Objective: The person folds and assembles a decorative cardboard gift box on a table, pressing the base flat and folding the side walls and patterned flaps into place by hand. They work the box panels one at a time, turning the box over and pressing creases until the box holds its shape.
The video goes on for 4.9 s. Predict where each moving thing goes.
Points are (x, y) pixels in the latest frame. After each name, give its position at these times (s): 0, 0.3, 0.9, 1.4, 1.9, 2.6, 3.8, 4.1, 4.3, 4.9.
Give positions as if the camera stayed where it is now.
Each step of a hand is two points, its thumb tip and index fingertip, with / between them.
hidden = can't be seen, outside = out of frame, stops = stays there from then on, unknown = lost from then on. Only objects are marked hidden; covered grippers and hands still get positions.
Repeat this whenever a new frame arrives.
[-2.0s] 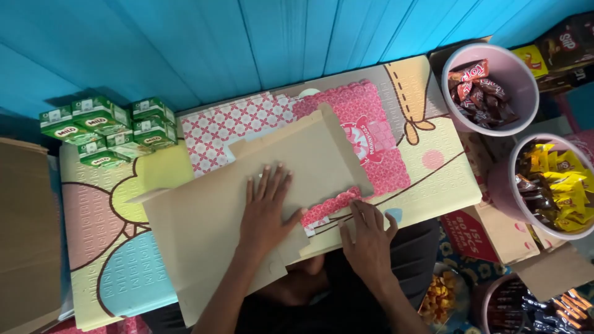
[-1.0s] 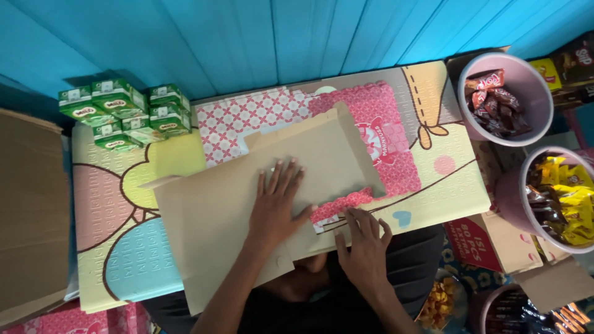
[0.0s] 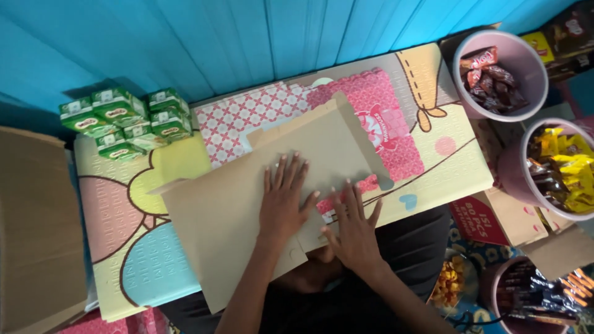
right hand: (321, 226)/(334, 193) (326, 248)/(347, 210) (320, 241)/(339, 204) (318, 248)/(338, 212) (311, 260)/(325, 219) (319, 248)/(331, 215) (340, 232)/(350, 201) (346, 226)/(357, 196) (346, 225)/(359, 194) (349, 218)/(368, 190)

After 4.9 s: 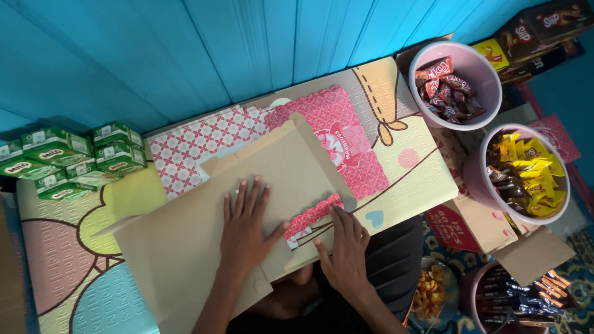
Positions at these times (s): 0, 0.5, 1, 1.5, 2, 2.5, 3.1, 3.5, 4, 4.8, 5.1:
flat cardboard gift box blank with pink patterned flaps: (234, 223) (233, 224) (233, 223) (234, 222) (234, 223) (232, 223) (227, 226) (230, 234) (231, 244) (234, 256) (238, 253)
left hand: (287, 225)/(267, 185) (286, 226)/(266, 186) (286, 225)/(265, 186) (286, 225)/(265, 186) (286, 225)/(265, 186) (284, 226)/(264, 187) (280, 231)/(278, 218) (283, 246)/(280, 242) (280, 305)/(275, 298) (283, 279)/(300, 289) (285, 276)/(299, 279)
right hand: (314, 240)/(331, 210) (312, 243)/(333, 210) (311, 243)/(327, 214) (305, 249)/(319, 219) (306, 248)/(318, 220) (312, 240)/(329, 212) (334, 243)/(334, 229) (336, 237)/(324, 246) (340, 246)/(327, 262) (346, 249)/(334, 264) (345, 244)/(332, 260)

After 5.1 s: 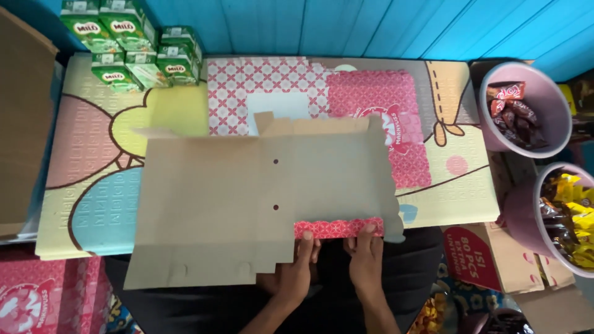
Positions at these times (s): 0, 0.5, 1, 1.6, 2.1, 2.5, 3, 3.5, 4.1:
flat cardboard gift box blank with pink patterned flaps: (265, 197) (268, 194) (269, 195) (273, 191) (275, 193) (275, 193) (273, 193) (265, 193) (254, 192)
left hand: (306, 233)/(317, 241) (308, 230)/(322, 240) (312, 233)/(316, 253) (302, 239)/(320, 244) (307, 239)/(320, 247) (310, 240)/(317, 255) (304, 242)/(311, 257) (296, 242)/(306, 255) (281, 240)/(292, 253)
right hand: (373, 223)/(353, 236) (366, 220)/(344, 241) (350, 221)/(332, 238) (349, 219)/(329, 240) (339, 218)/(327, 238) (321, 217)/(311, 243) (312, 223)/(308, 246) (329, 218)/(317, 248) (348, 218)/(325, 234)

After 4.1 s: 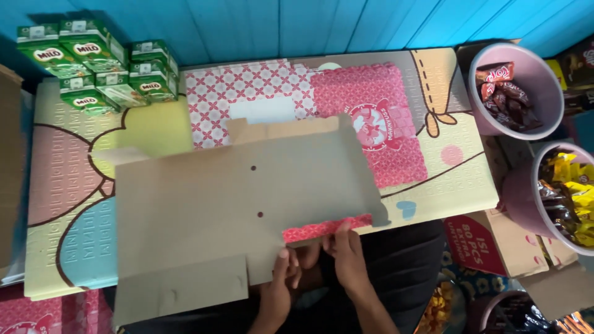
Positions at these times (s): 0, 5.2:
flat cardboard gift box blank with pink patterned flaps: (248, 206) (185, 176)
right hand: (347, 223)/(325, 241) (189, 245)/(185, 245)

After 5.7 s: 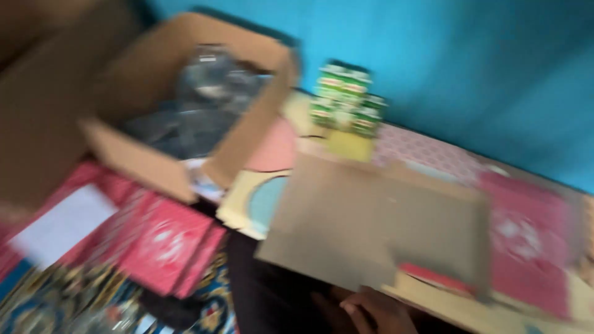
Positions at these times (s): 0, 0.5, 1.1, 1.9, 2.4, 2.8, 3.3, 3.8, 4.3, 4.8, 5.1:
flat cardboard gift box blank with pink patterned flaps: (376, 227) (376, 227) (393, 231) (397, 228) (400, 226) (400, 226) (399, 226) (400, 227) (402, 227) stops
right hand: (349, 309)/(351, 308) (424, 326)/(443, 308) (386, 316)/(425, 292) (406, 301)/(450, 280) (406, 301)/(451, 284) (405, 308)/(450, 290) (402, 306)/(448, 289) (408, 300)/(455, 281) (433, 300)/(479, 284) (428, 289)/(473, 277) (430, 312)/(473, 292)

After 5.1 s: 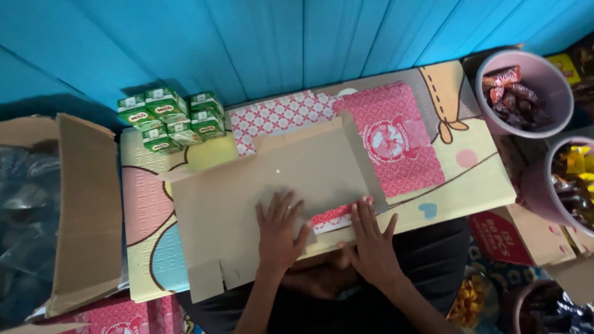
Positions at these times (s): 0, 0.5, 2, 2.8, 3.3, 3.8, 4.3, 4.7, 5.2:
flat cardboard gift box blank with pink patterned flaps: (276, 204) (273, 205) (257, 214) (334, 184) (325, 238) (328, 250) stops
left hand: (310, 224)/(302, 202) (319, 216)/(311, 213) (313, 223)/(315, 215) (351, 186)/(356, 173) (296, 205)/(296, 180) (290, 217)/(275, 178) (288, 219)/(277, 179) (286, 218)/(279, 180) (284, 215)/(285, 184)
right hand: (338, 244)/(355, 206) (344, 232)/(355, 204) (348, 212)/(344, 224) (376, 128)/(387, 111) (310, 166)/(292, 148) (281, 174)/(280, 172) (285, 176)/(284, 175) (288, 182)/(287, 178) (298, 181)/(295, 179)

